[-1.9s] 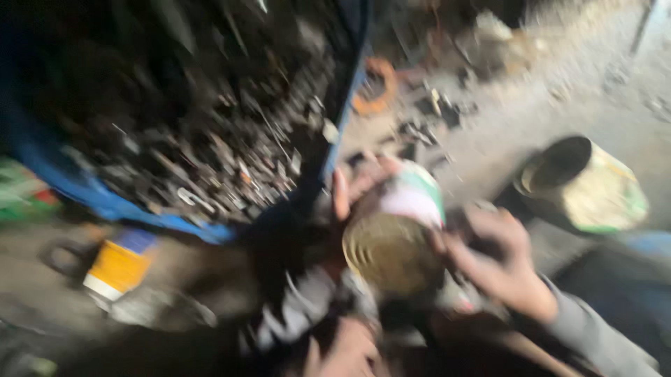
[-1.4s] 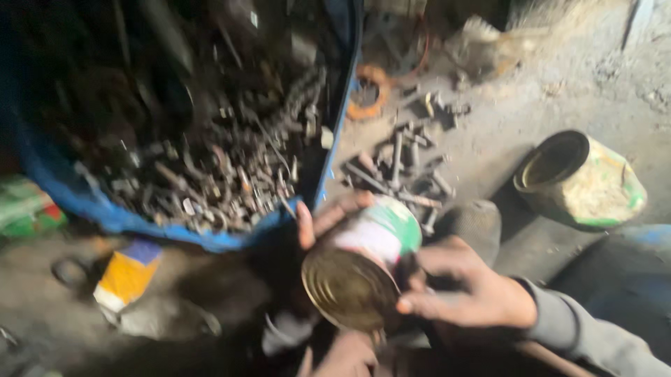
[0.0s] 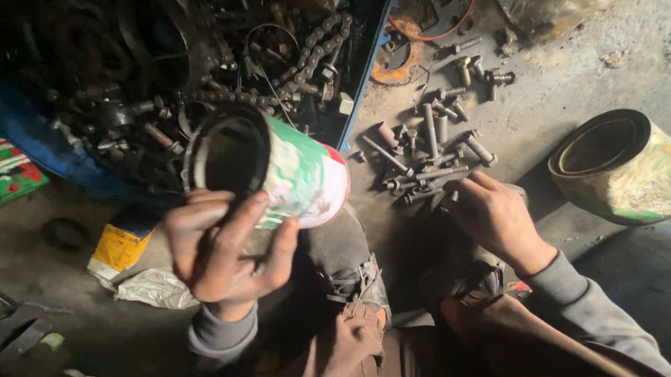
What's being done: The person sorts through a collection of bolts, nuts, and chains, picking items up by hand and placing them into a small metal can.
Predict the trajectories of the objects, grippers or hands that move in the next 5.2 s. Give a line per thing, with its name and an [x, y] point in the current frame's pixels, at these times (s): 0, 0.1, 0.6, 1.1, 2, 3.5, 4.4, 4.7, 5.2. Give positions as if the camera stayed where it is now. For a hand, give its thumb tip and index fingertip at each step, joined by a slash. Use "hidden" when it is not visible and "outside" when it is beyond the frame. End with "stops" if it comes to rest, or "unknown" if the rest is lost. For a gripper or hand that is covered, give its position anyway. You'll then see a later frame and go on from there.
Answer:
small green and white metal can: [267, 170] [252, 170] [259, 148] [267, 145] [276, 152] [277, 168] stops
handful of short bolts and nuts: hidden hidden hidden hidden hidden [411, 199] [348, 206] [348, 207] hidden
handful of long bolts: [432, 181] [432, 181] [432, 181] [432, 181] [432, 181] [432, 181] [432, 181] [424, 171] [419, 172]
left hand: [290, 214]/[259, 194] [273, 204]/[253, 198] [294, 178]/[297, 153] [323, 197]/[314, 170] [339, 202]/[325, 173] [418, 203]/[428, 208] [344, 196]/[360, 183] [358, 198]/[366, 195] [388, 202]/[397, 172]
right hand: [450, 205]/[450, 189] [461, 196]/[461, 174] [495, 174]/[501, 162] [449, 215]/[463, 201] [470, 164]/[461, 145] [457, 229]/[455, 219] [453, 190]/[455, 172] [413, 199]/[428, 184] [431, 195]/[441, 177]

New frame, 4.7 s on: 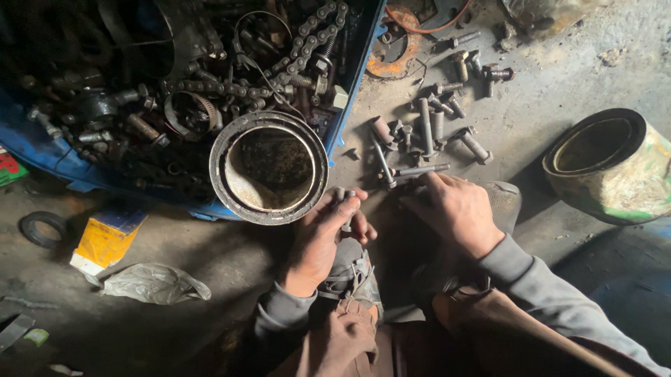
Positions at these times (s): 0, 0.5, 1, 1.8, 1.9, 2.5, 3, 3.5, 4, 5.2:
handful of short bolts and nuts: [344, 209] hidden hidden [397, 156] [396, 140] hidden hidden hidden hidden hidden
handful of long bolts: [419, 174] [416, 175] [446, 192] [446, 192] [446, 192] [446, 192] [446, 192] [433, 175] [510, 188] hidden
left hand: [353, 200]/[361, 198] [384, 204]/[392, 175] [389, 190]/[389, 159] [407, 154]/[407, 118] [411, 140]/[410, 112] [437, 163]/[455, 131] [424, 143]/[434, 113] [388, 162]/[399, 119] [396, 157]/[409, 140] [353, 193]/[369, 156]
right hand: [408, 201]/[423, 186] [426, 198]/[436, 180] [470, 164]/[488, 139] [418, 198]/[422, 162] [417, 200]/[417, 170] [465, 157]/[451, 161] [479, 142]/[502, 112] [434, 200]/[441, 182] [486, 209]/[477, 194] [404, 209]/[396, 170]

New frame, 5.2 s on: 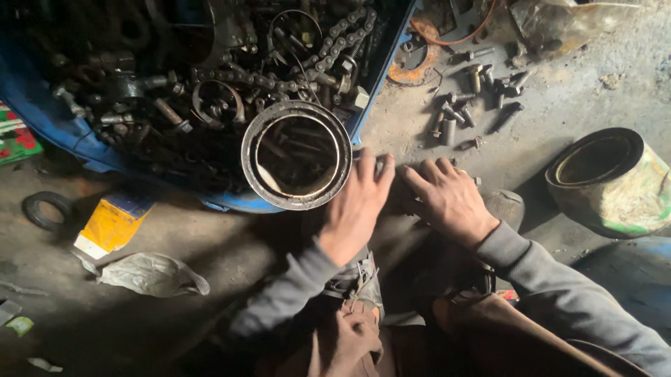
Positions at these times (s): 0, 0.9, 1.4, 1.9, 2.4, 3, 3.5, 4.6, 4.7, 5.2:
handful of dark bolts: hidden [442, 179] [442, 179] [442, 179] [436, 190] [435, 186] [431, 191] [276, 208] [276, 201] hidden
left hand: [365, 188]/[384, 152] [311, 172]/[293, 160] [383, 220]/[384, 196] [404, 174]/[415, 139] [406, 164]/[410, 131] [416, 190]/[402, 187] [409, 180]/[409, 167] [392, 211]/[384, 198] [392, 217]/[384, 207] [310, 210]/[298, 214]
right hand: [411, 208]/[407, 169] [325, 170]/[308, 141] [494, 170]/[494, 158] [482, 169]/[488, 144] [446, 218]/[448, 175] [441, 213]/[446, 186] [438, 207]/[445, 197] [304, 220]/[294, 150] [303, 209]/[293, 157] [487, 116]/[480, 123]

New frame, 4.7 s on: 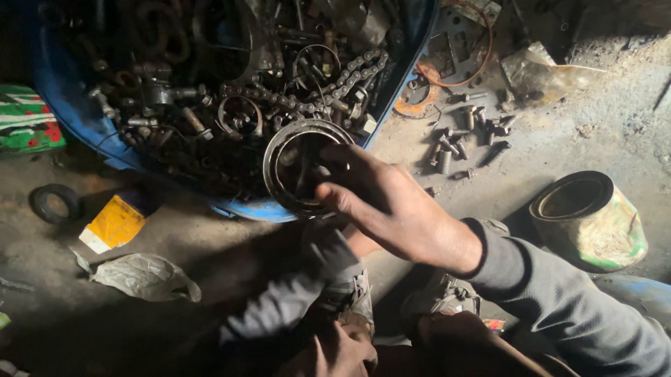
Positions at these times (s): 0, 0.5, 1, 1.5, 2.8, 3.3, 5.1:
small green and white metal can: [308, 167] [308, 167] [308, 167] [308, 167] [308, 159] [287, 175] outside
left hand: [399, 222]/[392, 212] [333, 197]/[324, 198] [395, 174]/[393, 162] [447, 167]/[455, 142] [316, 181]/[293, 163] [304, 222]/[283, 207] outside
right hand: [329, 194]/[321, 151] [491, 133]/[485, 139] [440, 194]/[463, 164] [439, 199]/[452, 188] [424, 197]/[427, 179] [395, 209]/[388, 186] [438, 214]/[437, 203]

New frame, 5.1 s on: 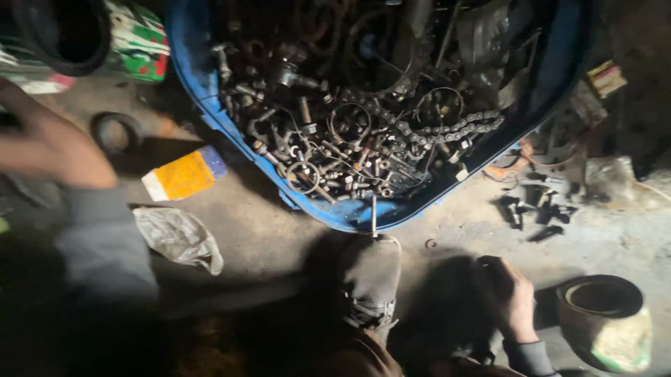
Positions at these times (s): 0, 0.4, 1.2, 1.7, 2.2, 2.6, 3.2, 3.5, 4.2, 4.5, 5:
steel hex nut: hidden hidden [358, 214] [398, 232] [439, 250] hidden hidden hidden hidden hidden hidden
slim silver bolt: [374, 216] [374, 216] [374, 216] [374, 216] [374, 216] hidden hidden hidden [388, 205] [382, 210] [382, 210]
left hand: [16, 95]/[3, 99] [356, 186]/[349, 169] [348, 219]/[356, 205] [389, 232]/[394, 224] [436, 250]/[435, 246] [456, 228]/[455, 218] [414, 229]/[428, 220] [487, 267]/[483, 259] [392, 232]/[383, 225] [360, 201]/[349, 191] [314, 164]/[297, 135]
right hand: [480, 271]/[484, 260] [480, 278]/[484, 267] [492, 274]/[496, 259] [526, 237]/[544, 223] [533, 234]/[533, 233] [495, 262]/[492, 242] [485, 259]/[472, 260] [548, 250]/[542, 244] [553, 246]/[575, 238] [557, 240]/[568, 241] [561, 245]/[577, 240]

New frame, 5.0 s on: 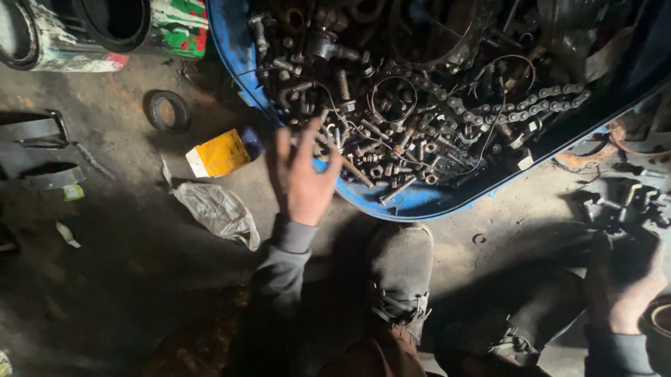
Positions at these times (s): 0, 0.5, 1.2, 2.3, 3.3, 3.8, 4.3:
long rusty bolt: [354, 171] [383, 180] [427, 195] [409, 185] stops
thin bent wire: [365, 136] [365, 136] [365, 136] [365, 136] [276, 194] [268, 215] [268, 215]
left hand: [333, 148]/[317, 119] [408, 199]/[379, 164] [457, 230]/[416, 174] [375, 166]/[362, 153] [416, 217]/[403, 191] [398, 174]/[396, 143] [379, 232]/[374, 202]
right hand: [604, 243]/[623, 238] [598, 243]/[616, 244] [593, 245]/[607, 247] [596, 240]/[609, 235] [588, 239]/[602, 236] stops

